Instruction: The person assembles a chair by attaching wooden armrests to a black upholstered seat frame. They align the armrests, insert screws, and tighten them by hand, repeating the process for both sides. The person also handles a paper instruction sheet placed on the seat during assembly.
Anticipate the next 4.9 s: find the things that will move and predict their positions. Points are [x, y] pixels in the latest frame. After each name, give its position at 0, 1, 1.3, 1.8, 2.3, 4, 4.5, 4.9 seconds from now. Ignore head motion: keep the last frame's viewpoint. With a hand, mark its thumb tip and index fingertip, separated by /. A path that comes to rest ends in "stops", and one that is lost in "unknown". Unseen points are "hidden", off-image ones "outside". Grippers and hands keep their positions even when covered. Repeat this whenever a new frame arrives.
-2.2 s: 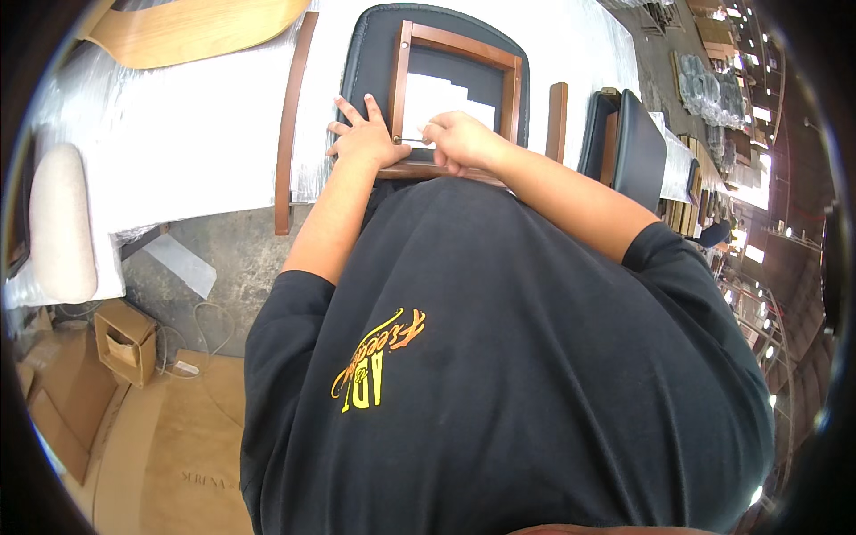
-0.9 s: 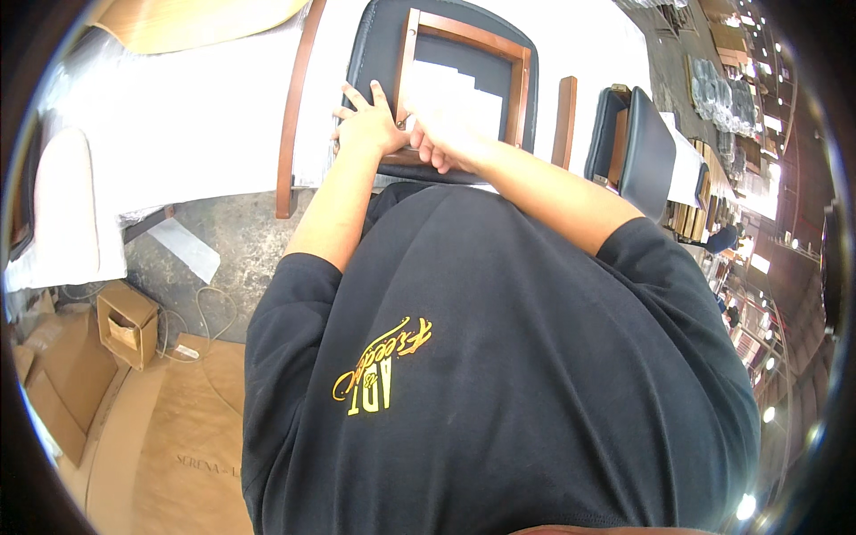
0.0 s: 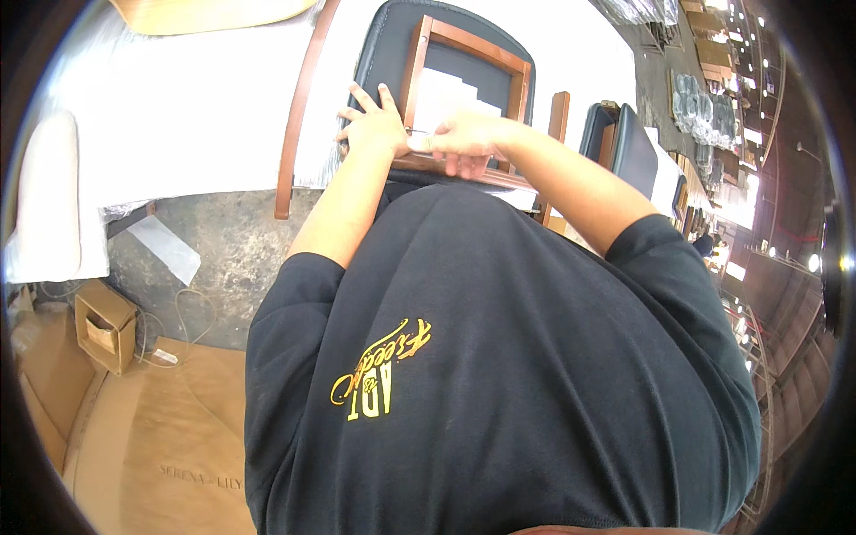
metal Allen key: [420, 132] [419, 149] [413, 146] [440, 110] [468, 76] [525, 104] [520, 102] [515, 101]
left hand: [415, 139]/[378, 87] [414, 150]/[377, 96] [413, 145]/[376, 93] [413, 140]/[375, 90] [401, 141]/[373, 87] [520, 96]/[524, 91] [520, 92]/[524, 89] [499, 106]/[512, 84]
right hand: [412, 137]/[445, 159] [443, 153]/[447, 156] [446, 150]/[447, 147] [426, 143]/[435, 141] [495, 62]/[496, 79] [550, 95]/[544, 88] [535, 90]/[541, 101] [546, 101]/[549, 111]

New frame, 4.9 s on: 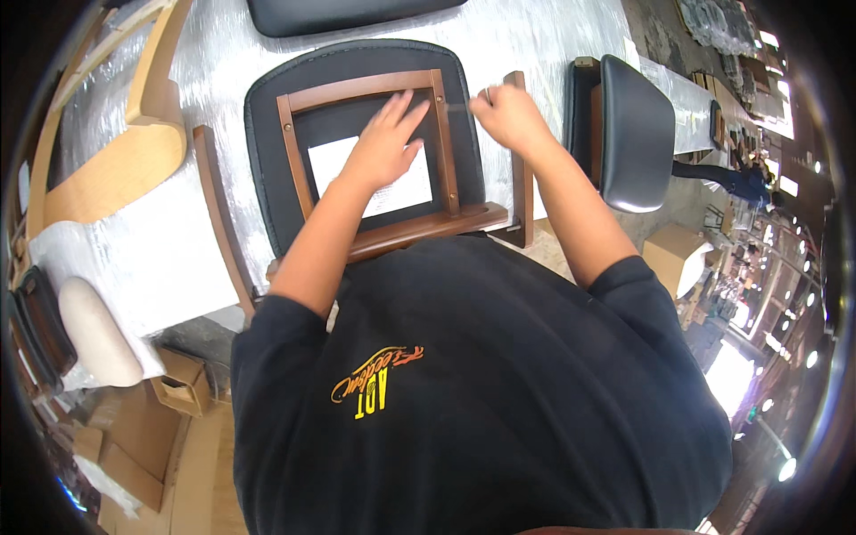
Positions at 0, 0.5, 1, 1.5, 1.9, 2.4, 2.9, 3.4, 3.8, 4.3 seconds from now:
metal Allen key: [457, 107] [466, 185] [472, 183] [478, 180] [476, 184] [504, 141] stops
L-shaped dark wooden armrest: [523, 227] [523, 227] [523, 227] [523, 227] [523, 227] [523, 227] [523, 227] [523, 227] [523, 227] [603, 277]
left hand: [417, 143]/[424, 109] [380, 235]/[380, 218] [450, 206]/[456, 189] [461, 193]/[466, 188] [464, 190]/[468, 175] [334, 85]/[331, 73] [337, 32]/[319, 34] [338, 31]/[321, 35] [320, 57]/[308, 42] [260, 229]/[260, 227]
right hand: [471, 115]/[486, 121] [484, 192]/[488, 204] [459, 207]/[477, 197] [471, 204]/[482, 209] [472, 204]/[484, 199] [502, 233]/[510, 236] [401, 241]/[408, 262] [365, 257]/[377, 234] [502, 202]/[518, 202] [591, 272]/[603, 268]

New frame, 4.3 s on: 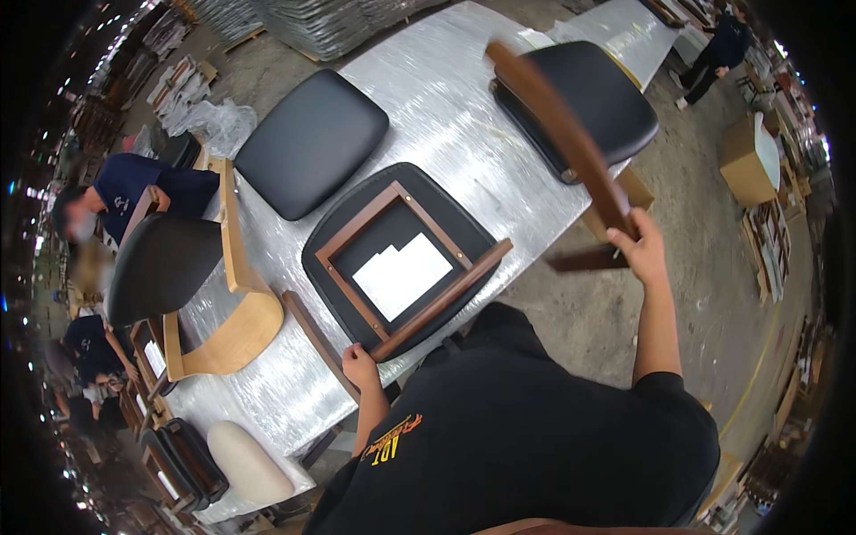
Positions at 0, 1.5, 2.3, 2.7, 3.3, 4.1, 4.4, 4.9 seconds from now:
L-shaped dark wooden armrest: [619, 227] [514, 234] [515, 233] [513, 232] [514, 232] [511, 234] stops
L-shaped dark wooden armrest: [357, 393] [359, 396] [328, 408] [341, 377] [353, 368] stops
left hand: [356, 346]/[358, 347] [347, 379]/[342, 389] [335, 403]/[320, 397] [352, 376]/[335, 367] [375, 362]/[354, 357] [362, 364]/[346, 360] [359, 365]/[350, 364] [358, 366]/[349, 367]
right hand: [607, 232]/[618, 220] [502, 253]/[500, 222] [503, 242]/[513, 235] [503, 241]/[514, 233] [504, 247]/[512, 223] [501, 252]/[502, 228] [501, 257]/[499, 224] [499, 261]/[498, 230]

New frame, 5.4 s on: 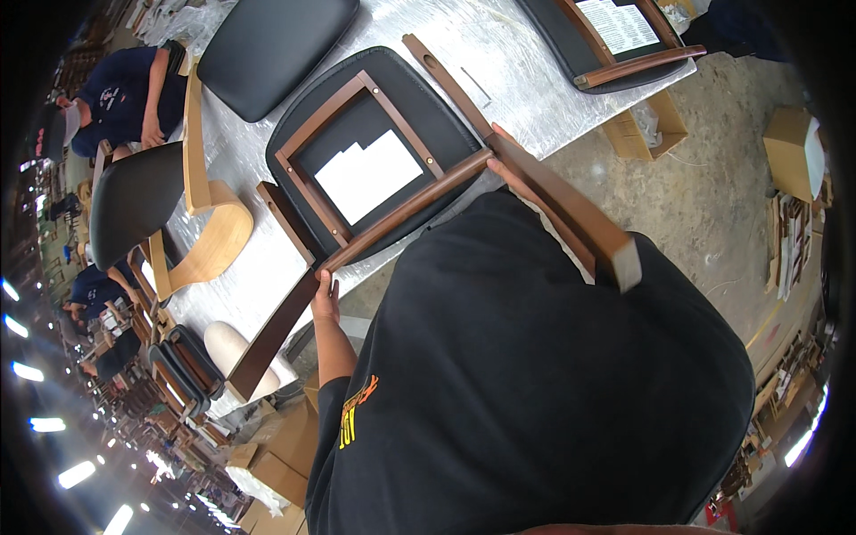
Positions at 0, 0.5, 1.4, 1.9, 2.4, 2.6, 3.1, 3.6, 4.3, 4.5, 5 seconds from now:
L-shaped dark wooden armrest: [498, 144] [498, 144] [501, 147] [502, 153] [519, 137] [524, 135] [486, 155] [483, 139] [494, 141] [506, 141] [530, 139]
left hand: [325, 271]/[320, 269] [326, 272]/[321, 270] [328, 281]/[330, 280] [325, 278]/[326, 280] [326, 272]/[325, 271] [325, 271]/[325, 270] [391, 199]/[403, 221] [467, 150]/[459, 158] [483, 165]/[470, 164] [485, 162]/[475, 153] [377, 243]/[377, 252]
right hand: [488, 160]/[493, 127] [484, 169]/[489, 133] [491, 164]/[499, 133] [491, 167]/[500, 140] [506, 150]/[517, 125] [515, 145]/[523, 123] [497, 137]/[498, 111] [472, 154]/[485, 95] [477, 107]/[477, 102] [512, 100]/[499, 93] [529, 138]/[533, 122]

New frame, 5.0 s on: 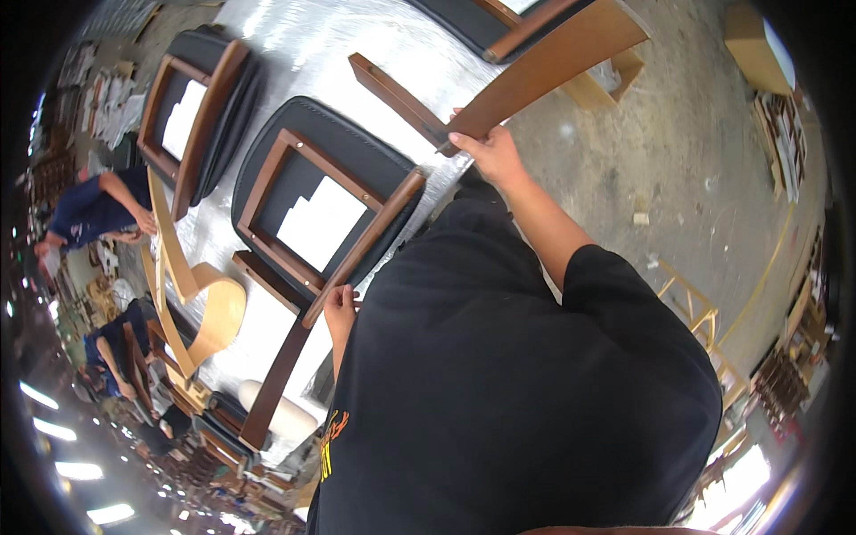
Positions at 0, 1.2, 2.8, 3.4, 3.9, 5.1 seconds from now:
L-shaped dark wooden armrest: [455, 136] [429, 146] [419, 162] [445, 154] [457, 153] [418, 160]
left hand: [348, 282]/[352, 288] [356, 278]/[335, 275] [368, 270]/[350, 258] stops
right hand: [452, 136]/[454, 117] [440, 173]/[429, 141] [430, 186]/[418, 151] [423, 113]/[421, 119] [439, 144]/[439, 131] [418, 160]/[438, 158]

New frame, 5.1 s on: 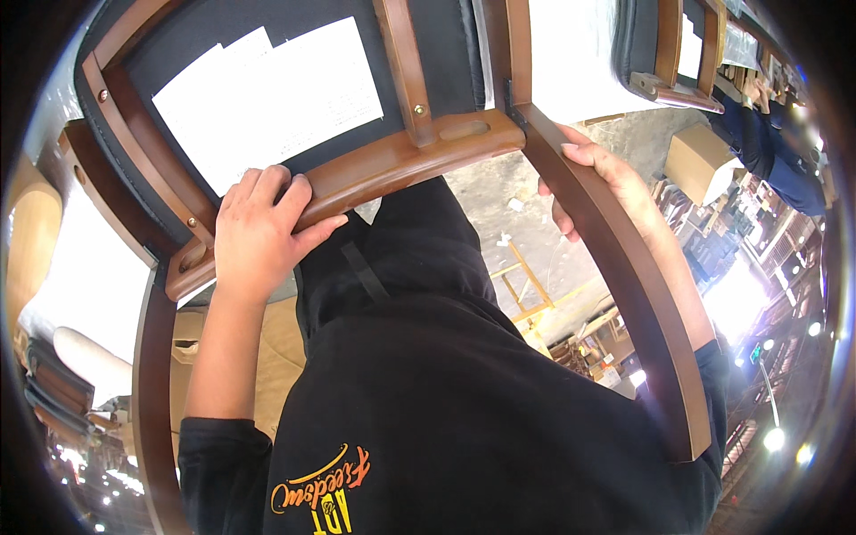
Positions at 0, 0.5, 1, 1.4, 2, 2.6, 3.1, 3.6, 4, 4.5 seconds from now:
black upholstered seat with wooden frame: [274, 78] [278, 76] [283, 69] [276, 57] [272, 58] [240, 79] [325, 26] [244, 57] [237, 62] [237, 65]
L-shaped dark wooden armrest: [528, 118] [529, 114] [528, 114] [525, 114] [581, 75] [579, 73] [548, 61] [541, 51] [551, 45] [552, 45]
left hand: [330, 219]/[298, 193] [331, 228]/[300, 191] [331, 227]/[300, 187] [326, 224]/[294, 184] [309, 226]/[270, 185] [263, 237]/[256, 185] [452, 147]/[442, 120] [477, 124]/[468, 99] [482, 134]/[471, 108] [465, 137]/[463, 111]
right hand: [566, 142]/[537, 128] [579, 147]/[540, 127] [572, 144]/[540, 128] [567, 140]/[534, 126] [620, 112]/[579, 90] [604, 111]/[565, 85] [583, 102]/[550, 81] [583, 70]/[553, 83] [595, 58]/[572, 76] [596, 50]/[573, 61]

